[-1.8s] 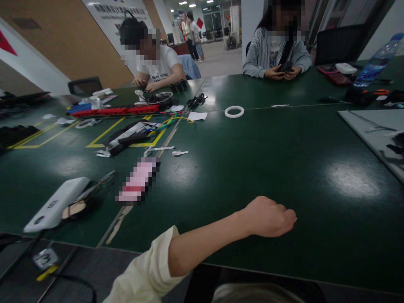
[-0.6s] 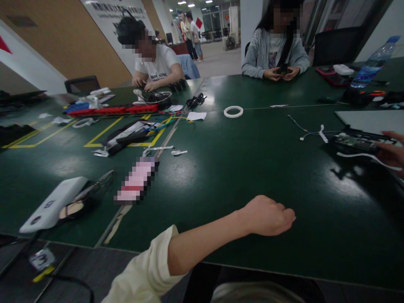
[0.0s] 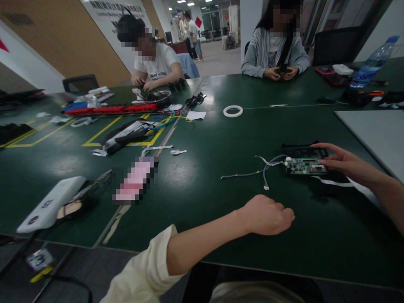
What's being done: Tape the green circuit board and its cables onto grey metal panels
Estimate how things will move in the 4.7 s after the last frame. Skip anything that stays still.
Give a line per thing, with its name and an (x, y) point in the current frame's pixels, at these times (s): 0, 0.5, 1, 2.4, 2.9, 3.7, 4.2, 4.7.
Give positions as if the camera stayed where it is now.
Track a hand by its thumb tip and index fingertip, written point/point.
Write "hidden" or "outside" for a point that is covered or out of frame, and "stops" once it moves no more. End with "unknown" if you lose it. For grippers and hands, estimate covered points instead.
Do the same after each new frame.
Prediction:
green circuit board in black bracket with cables: (306, 165) (294, 170) (279, 177) stops
white tape strip: (335, 183) (319, 187) (304, 197) (295, 195) stops
left hand: (294, 223)/(282, 219) (295, 221)/(283, 219) (297, 224)/(284, 220) (299, 227)/(284, 222) (298, 226)/(284, 223) (265, 163)/(263, 155) (274, 175)/(274, 176) (270, 172)/(270, 173)
right hand: (320, 161)/(314, 147) (308, 164)/(300, 149) (294, 172)/(285, 154) unknown

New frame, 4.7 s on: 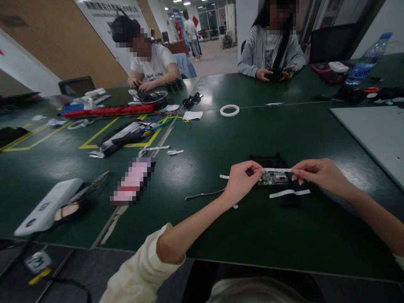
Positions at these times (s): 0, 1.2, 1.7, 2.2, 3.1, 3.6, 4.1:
white tape strip: (278, 170) (284, 179) (289, 187) (295, 191) (295, 190) (296, 181) (287, 167)
left hand: (264, 171)/(264, 172) (268, 187)/(266, 188) (272, 189)/(283, 187) (273, 190)/(282, 193) (268, 187)/(275, 189) (267, 185)/(267, 183) (262, 171)/(262, 170)
right hand: (295, 173)/(290, 175) (305, 179)/(299, 178) (309, 188)/(305, 187) (315, 194)/(310, 192) (324, 195)/(320, 188) (328, 182)/(333, 179) (311, 170)/(309, 169)

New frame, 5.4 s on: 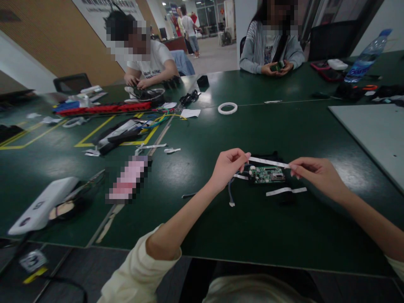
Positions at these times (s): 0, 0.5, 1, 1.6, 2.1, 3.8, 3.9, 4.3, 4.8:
grey metal panel: (377, 136) (377, 136) (377, 136) (377, 136) (377, 136) hidden hidden (347, 147) (341, 145)
white tape strip: (269, 162) (268, 162) (268, 154) (256, 166) (246, 161) (246, 159) (246, 158) (247, 154) (245, 152)
white tape strip: (286, 190) (286, 190) (286, 190) (286, 190) (286, 190) (287, 190) (287, 190) (287, 191) (295, 189)
left hand: (251, 155)/(248, 163) (247, 154)/(247, 163) (239, 147)/(249, 163) (257, 159)/(267, 167) (261, 171)/(255, 147) (261, 189)/(252, 146) (261, 189)/(253, 145) (262, 187)/(256, 140) (262, 188)/(256, 136)
right hand: (292, 169)/(288, 171) (290, 171)/(289, 176) (294, 169)/(288, 170) (284, 176)/(275, 176) (324, 147)/(326, 135) unknown

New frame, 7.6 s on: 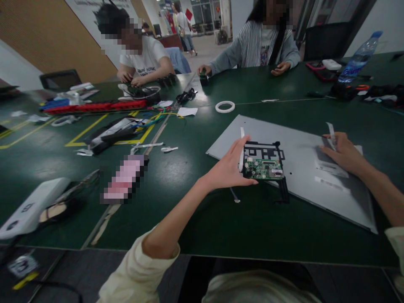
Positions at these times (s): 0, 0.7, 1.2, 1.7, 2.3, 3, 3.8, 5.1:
green circuit board in black bracket with cables: (263, 168) (266, 175) stops
grey metal panel: (295, 167) (278, 185) (278, 185) (278, 185) (278, 185) (278, 185) (277, 185) (267, 175)
white tape strip: (242, 151) (246, 161) (246, 161) (242, 158) (200, 169) (182, 202) (174, 206) (193, 190)
white tape strip: (331, 136) (306, 142) (305, 143) (306, 142) (307, 141) (306, 141) (307, 141) (329, 132)
left hand: (258, 185)/(253, 137) (258, 193)/(255, 149) (258, 190)/(254, 150) (251, 186)/(251, 145) (214, 175)/(210, 160) (189, 210)/(191, 185) (184, 207)/(185, 179) (209, 213)/(198, 176)
right hand: (321, 148)/(326, 137) (302, 157)/(300, 143) (301, 158)/(298, 143) (301, 158)/(300, 143) (301, 157)/(301, 143) (301, 158)/(300, 142) (302, 157)/(302, 141) (317, 147)/(322, 136)

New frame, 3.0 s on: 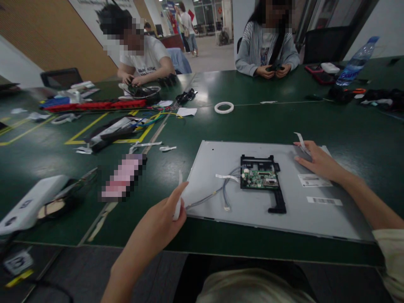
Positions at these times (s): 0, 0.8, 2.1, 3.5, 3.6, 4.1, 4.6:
grey metal panel: (273, 186) (273, 185) (263, 176) (259, 174) stops
white tape strip: (179, 200) (170, 204) (190, 189) (265, 160) (268, 165) (265, 169) (273, 184)
white tape strip: (302, 143) (302, 143) (323, 134) (303, 140) (297, 143) (291, 151) (283, 162)
left hand: (184, 209)/(187, 184) (180, 206)/(181, 178) (205, 212)/(194, 175) (272, 161)/(282, 158) (272, 165)/(282, 162) (273, 174)/(276, 164) (266, 185)/(264, 189)
right hand: (297, 159)/(296, 144) (297, 158)/(297, 143) (313, 149)/(318, 138) (297, 159)/(297, 150) (291, 167)/(292, 154) (283, 173)/(287, 159) (287, 186)/(284, 172)

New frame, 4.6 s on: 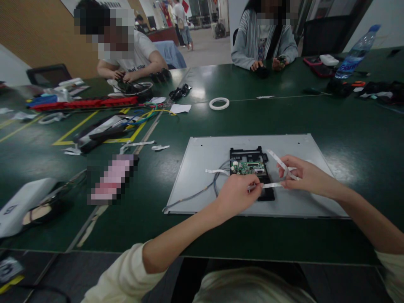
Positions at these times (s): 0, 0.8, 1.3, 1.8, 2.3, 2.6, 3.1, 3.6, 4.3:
white tape strip: (278, 161) (273, 167) (270, 160) (269, 160) (277, 155) (284, 151) (269, 164) (263, 170) (266, 154)
left hand: (261, 186)/(259, 190) (264, 186)/(259, 188) (264, 186)/(257, 188) (259, 186)/(256, 185) (246, 186)/(242, 187) (244, 187)/(241, 190) (250, 167)/(247, 155) (251, 165)/(251, 167) (253, 144)/(254, 147)
right hand: (283, 186)/(280, 172) (282, 186)/(272, 173) (273, 181)/(272, 166) (274, 182)/(271, 167) (282, 177)/(279, 160) (283, 171)/(282, 156) (279, 175)/(270, 175) (278, 180)/(266, 170) (275, 160)/(276, 160)

